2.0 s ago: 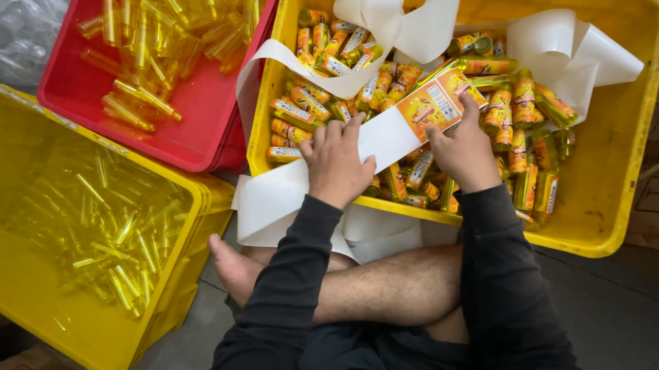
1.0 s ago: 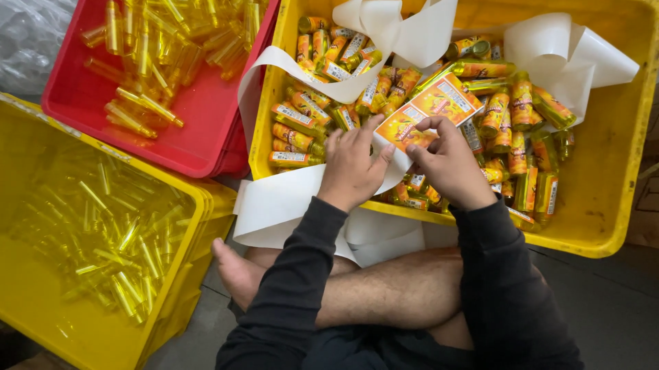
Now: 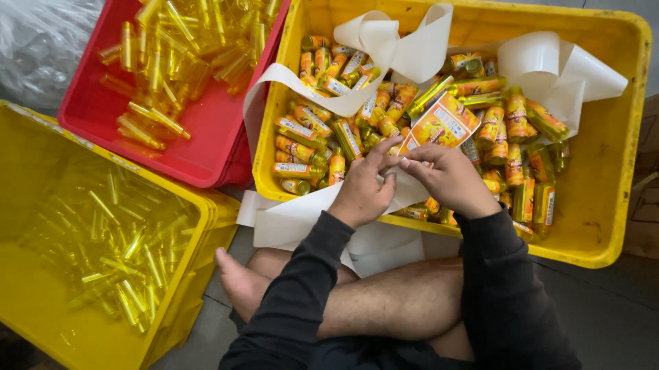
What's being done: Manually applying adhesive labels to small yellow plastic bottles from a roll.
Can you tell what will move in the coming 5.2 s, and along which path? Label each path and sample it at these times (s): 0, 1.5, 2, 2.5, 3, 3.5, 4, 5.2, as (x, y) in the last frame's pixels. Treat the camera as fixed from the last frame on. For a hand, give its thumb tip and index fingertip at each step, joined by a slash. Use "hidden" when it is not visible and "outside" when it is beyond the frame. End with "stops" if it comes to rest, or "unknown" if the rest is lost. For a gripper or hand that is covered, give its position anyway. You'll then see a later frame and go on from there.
white label backing strip: (402, 188) (407, 157) (341, 200) stops
orange adhesive label: (406, 146) (479, 123) (257, 213) (152, 225) (161, 232) (160, 241) (251, 242) (363, 248)
small yellow plastic bottle: hidden hidden hidden hidden hidden hidden (164, 248) (176, 235)
left hand: (391, 178)/(405, 136) (390, 187)/(393, 147) (260, 237)/(206, 186) (205, 227)/(191, 208) (206, 224)/(208, 211) (196, 231)/(203, 228) (173, 259)/(158, 249) (183, 248)/(169, 236)
right hand: (407, 164)/(403, 161) (526, 140)/(505, 128) (276, 219)/(287, 177) (161, 216)/(168, 224) (170, 222)/(169, 230) (168, 234)/(168, 239) (264, 238)/(260, 231) (392, 255)/(382, 233)

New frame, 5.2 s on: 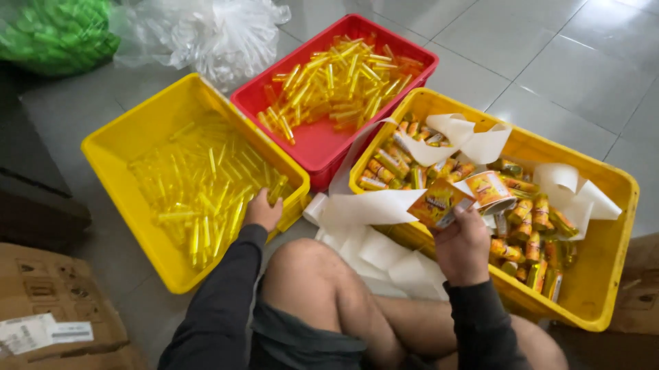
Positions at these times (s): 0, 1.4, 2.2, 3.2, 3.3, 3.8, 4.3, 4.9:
orange adhesive label: (440, 205) (443, 202) (446, 169) (434, 182) (436, 180) (432, 179) (424, 189) (419, 187)
small yellow plastic bottle: (276, 191) (395, 184) (390, 161) (392, 169) (391, 168) (395, 169) (395, 172) (402, 173)
left hand: (279, 200)/(267, 192) (391, 194)/(389, 185) (394, 174)/(387, 154) (401, 178)/(396, 163) (401, 177)/(392, 163) (404, 178)/(399, 166) (396, 175)/(395, 159) (398, 173)/(401, 160)
right hand: (459, 210)/(455, 198) (456, 217)/(455, 203) (461, 178)/(457, 166) (437, 182)/(437, 176) (439, 180)/(439, 173) (439, 181)/(437, 173) (427, 188)/(430, 183) (421, 187)/(423, 185)

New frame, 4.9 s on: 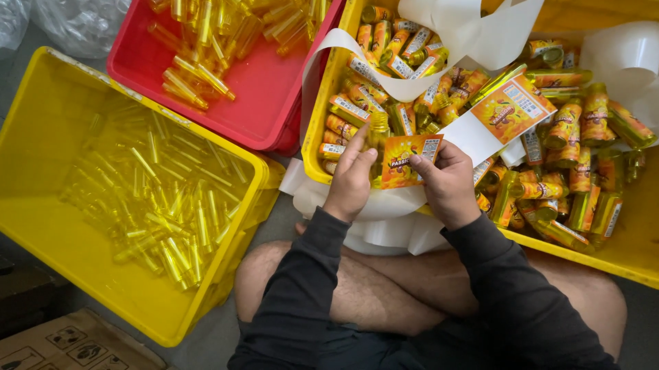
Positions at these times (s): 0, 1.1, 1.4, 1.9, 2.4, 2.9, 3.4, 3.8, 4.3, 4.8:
orange adhesive label: (410, 160) (406, 164) (406, 164) (404, 165) (407, 161) (406, 165) (400, 167) (396, 161) stops
small yellow plastic bottle: (378, 147) (383, 152) (384, 152) (385, 153) (393, 155) (397, 160) (389, 162) (387, 157) (393, 155) (398, 158)
left hand: (372, 152)/(372, 120) (371, 157)/(373, 123) (372, 157)/(376, 122) (372, 159)/(377, 125) (380, 158)/(390, 123) (414, 204)/(401, 141) (392, 146)/(402, 139) (394, 156)/(402, 137) (397, 163)/(402, 146) (406, 181)/(402, 150)
right hand: (413, 158)/(416, 147) (408, 161)/(412, 152) (407, 162)/(411, 153) (405, 161)/(409, 153) (428, 142)/(410, 148) (431, 142)/(417, 157) (423, 145)/(412, 159) (421, 142)/(407, 147) (424, 138)/(412, 148) (419, 141)/(411, 152)

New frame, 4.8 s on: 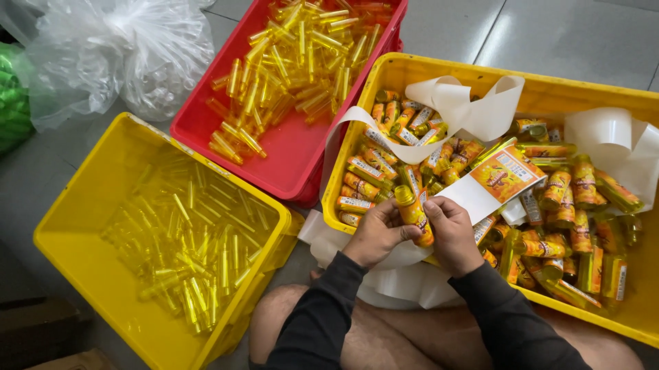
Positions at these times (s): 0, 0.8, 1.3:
left hand: (421, 234)/(416, 207) (412, 223)/(411, 196) (417, 223)/(407, 194)

